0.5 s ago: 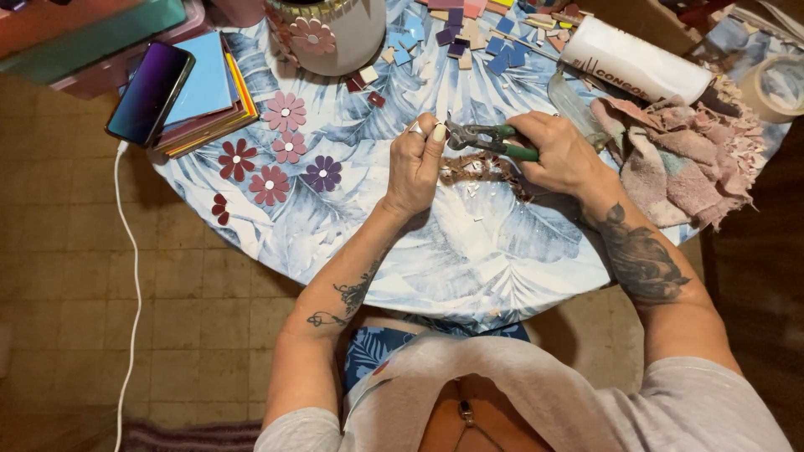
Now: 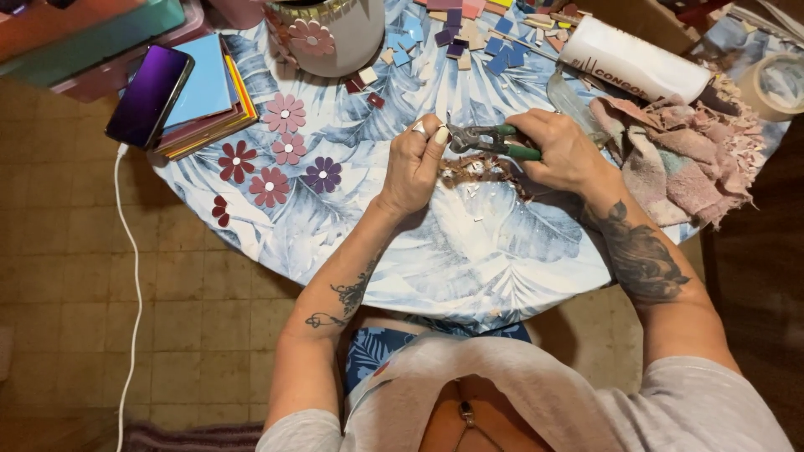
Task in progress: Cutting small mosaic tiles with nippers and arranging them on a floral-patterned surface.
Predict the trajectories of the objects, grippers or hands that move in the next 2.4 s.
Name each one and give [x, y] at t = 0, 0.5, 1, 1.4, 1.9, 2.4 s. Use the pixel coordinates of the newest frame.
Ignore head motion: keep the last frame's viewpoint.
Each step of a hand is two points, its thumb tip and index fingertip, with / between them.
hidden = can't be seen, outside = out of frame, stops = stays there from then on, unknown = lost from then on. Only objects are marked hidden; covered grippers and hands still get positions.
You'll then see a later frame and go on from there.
green-handled tile nippers: [492, 139] [496, 142] [548, 87] [554, 72] [552, 73] [502, 127]
small dark red tile piece: [448, 133] [450, 136] [438, 126] [431, 120] stops
left hand: [441, 132]/[444, 152] [443, 134]/[443, 153] [440, 129]/[429, 127] [438, 140]/[434, 106] [431, 129]/[434, 102] [424, 114]/[427, 102]
right hand: [511, 149]/[506, 129] [516, 148]/[513, 137] [525, 117]/[523, 125] [532, 105]/[516, 108] [530, 106]/[517, 106] [513, 141]/[511, 120]

